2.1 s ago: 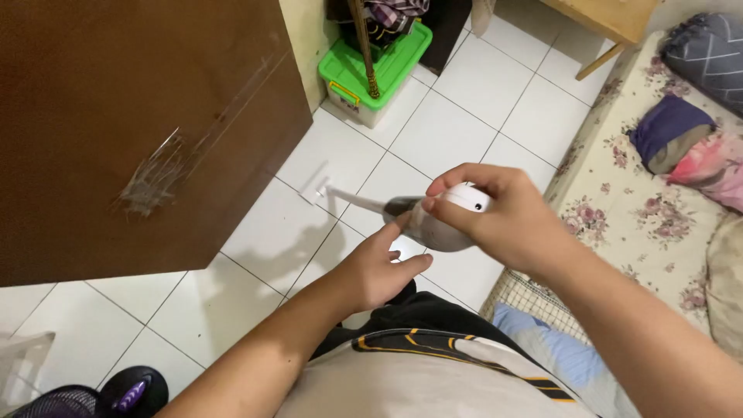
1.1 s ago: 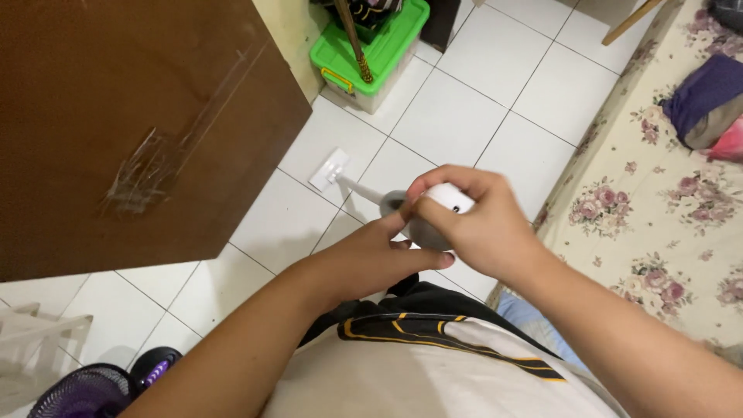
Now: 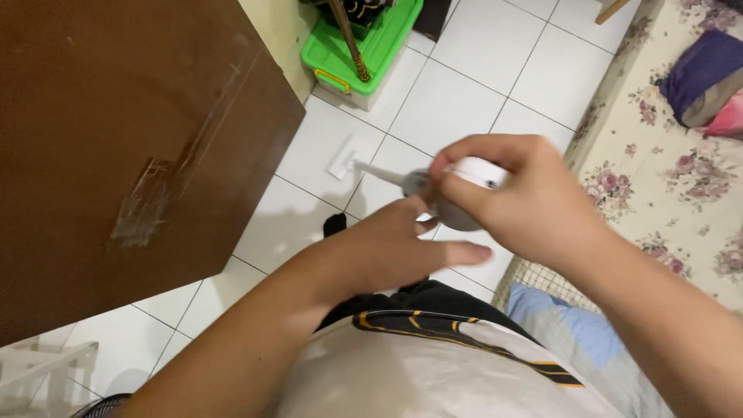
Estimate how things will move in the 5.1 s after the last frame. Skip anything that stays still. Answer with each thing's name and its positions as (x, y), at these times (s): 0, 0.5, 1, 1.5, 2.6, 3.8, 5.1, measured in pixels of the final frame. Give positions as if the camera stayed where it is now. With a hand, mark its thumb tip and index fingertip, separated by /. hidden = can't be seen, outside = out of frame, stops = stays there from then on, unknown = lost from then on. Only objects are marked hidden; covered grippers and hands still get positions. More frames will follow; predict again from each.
white stick vacuum cleaner: (432, 192) (415, 176) (408, 162) (447, 203) (479, 273) (358, 379) outside
left hand: (482, 257)/(450, 200) (460, 258)/(437, 202) (457, 223)/(434, 176) (474, 255)/(464, 208) (509, 331)/(469, 265) outside/(383, 343) outside
right hand: (446, 180)/(436, 175) (429, 198)/(428, 195) (425, 177)/(421, 178) (470, 208)/(462, 210) (493, 244)/(484, 246) (364, 375)/(366, 372) outside

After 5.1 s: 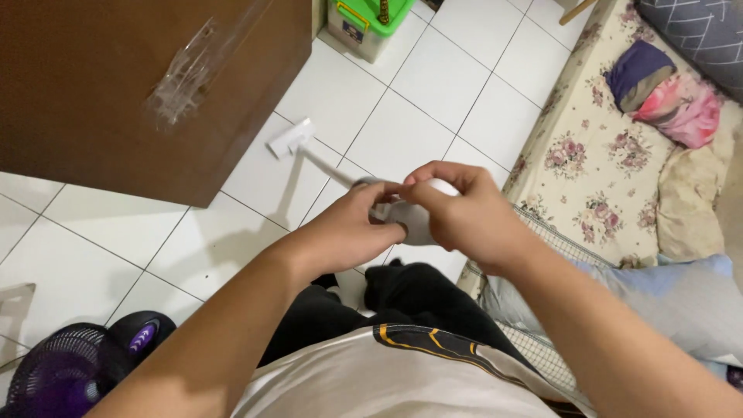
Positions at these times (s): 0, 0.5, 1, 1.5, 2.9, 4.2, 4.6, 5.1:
white stick vacuum cleaner: (397, 212) (409, 223) (436, 235) (449, 247) (418, 219) (485, 231) (462, 221) (430, 176)
left hand: (402, 232)/(403, 192) (430, 257)/(409, 209) (445, 266)/(437, 213) (470, 284)/(450, 240) (459, 275)/(430, 209) (480, 298)/(486, 239) (447, 276)/(469, 235) (403, 227)/(429, 206)
right hand: (410, 187)/(408, 194) (418, 210)/(413, 217) (446, 217)/(436, 224) (461, 238)/(452, 237) (440, 216)/(439, 218) (501, 219)/(486, 209) (460, 216)/(468, 186) (438, 165)/(445, 148)

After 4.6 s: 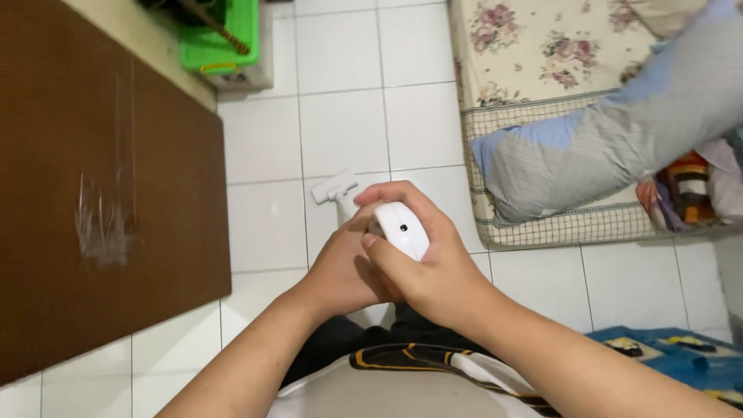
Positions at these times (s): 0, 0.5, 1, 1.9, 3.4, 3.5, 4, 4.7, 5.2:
white stick vacuum cleaner: (387, 230) (329, 214) (267, 231) (294, 304) (436, 281) (448, 245) (486, 165) (539, 90) outside
left hand: (420, 282)/(415, 224) (347, 273)/(359, 230) (274, 295)/(320, 224) (281, 326)/(326, 307) (426, 313)/(457, 279) (440, 292)/(466, 252) (478, 208)/(495, 190) (534, 112)/(549, 102) outside
right hand: (368, 243)/(357, 205) (316, 211)/(313, 188) (246, 245)/(250, 225) (251, 304)/(268, 288) (441, 294)/(445, 277) (448, 276)/(452, 262) (491, 169)/(490, 162) (544, 94)/(543, 86) outside

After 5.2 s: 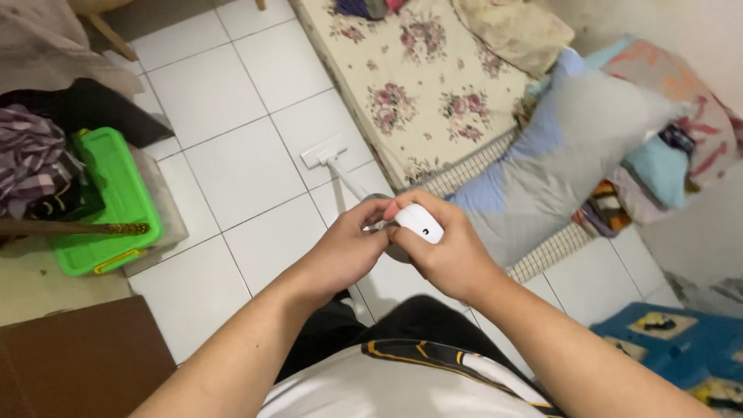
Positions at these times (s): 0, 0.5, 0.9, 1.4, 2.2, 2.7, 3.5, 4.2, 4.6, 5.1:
white stick vacuum cleaner: (389, 218) (309, 79) outside outside outside outside outside outside outside outside
left hand: (397, 229)/(407, 211) (324, 111)/(326, 101) outside outside outside outside outside outside outside outside
right hand: (393, 229)/(389, 219) (311, 72)/(309, 66) outside outside outside outside outside outside outside outside

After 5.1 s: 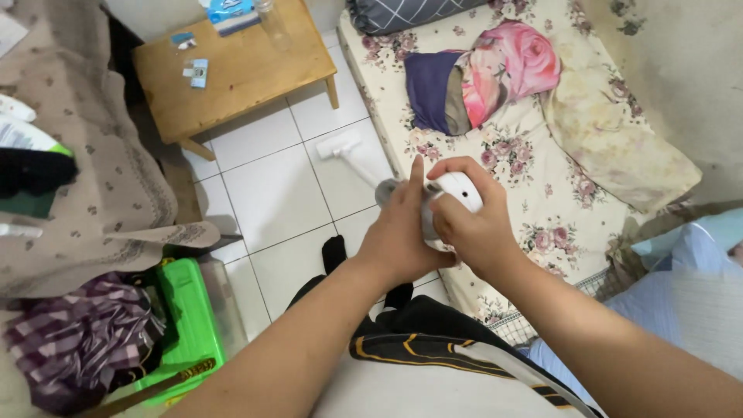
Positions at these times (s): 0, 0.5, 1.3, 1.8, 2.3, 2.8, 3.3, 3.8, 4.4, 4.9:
white stick vacuum cleaner: (427, 209) (410, 203) (392, 196) (407, 218) (426, 234) (406, 212) (429, 220) (453, 228) (444, 224) (443, 223)
left hand: (455, 266)/(411, 157) (444, 247)/(421, 182) (406, 250)/(385, 218) (416, 273)/(407, 218) (430, 286)/(402, 215) (414, 222)/(411, 209) (415, 223)/(427, 201) (421, 214)/(431, 199) (453, 230)/(448, 198) (452, 237)/(441, 203)
right hand: (437, 202)/(432, 178) (409, 202)/(405, 176) (387, 201)/(380, 186) (400, 211)/(396, 194) (424, 199)/(417, 179) (421, 207)/(413, 192) (427, 197)/(428, 182) (454, 198)/(453, 183) (452, 210)/(449, 192) (452, 225)/(446, 209)

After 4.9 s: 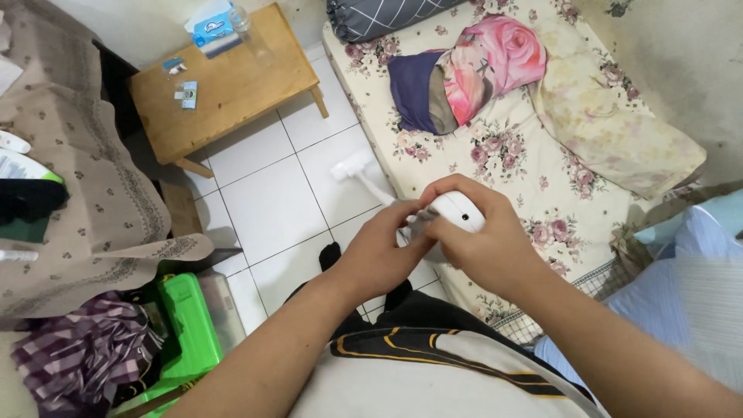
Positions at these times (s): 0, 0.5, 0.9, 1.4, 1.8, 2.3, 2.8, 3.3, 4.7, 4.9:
white stick vacuum cleaner: (424, 223) (432, 212) (405, 213) (372, 236) (318, 233) (288, 242) (288, 244) (283, 269) (295, 282) (291, 277)
left hand: (435, 236)/(426, 203) (429, 243)/(413, 209) (417, 243)/(406, 231) (361, 250)/(352, 243) (351, 284)/(321, 203) (319, 279)/(310, 232) (315, 281)/(307, 236) (313, 322)/(316, 283) (316, 336)/(319, 296) (315, 334)/(310, 273)
right hand: (429, 224)/(424, 208) (454, 184)/(445, 160) (429, 208)/(421, 186) (393, 211)/(382, 187) (321, 215)/(315, 192) (285, 239)/(280, 219) (275, 243)/(271, 227) (256, 265)/(253, 248) (268, 270)/(267, 255) (265, 273)/(260, 255)

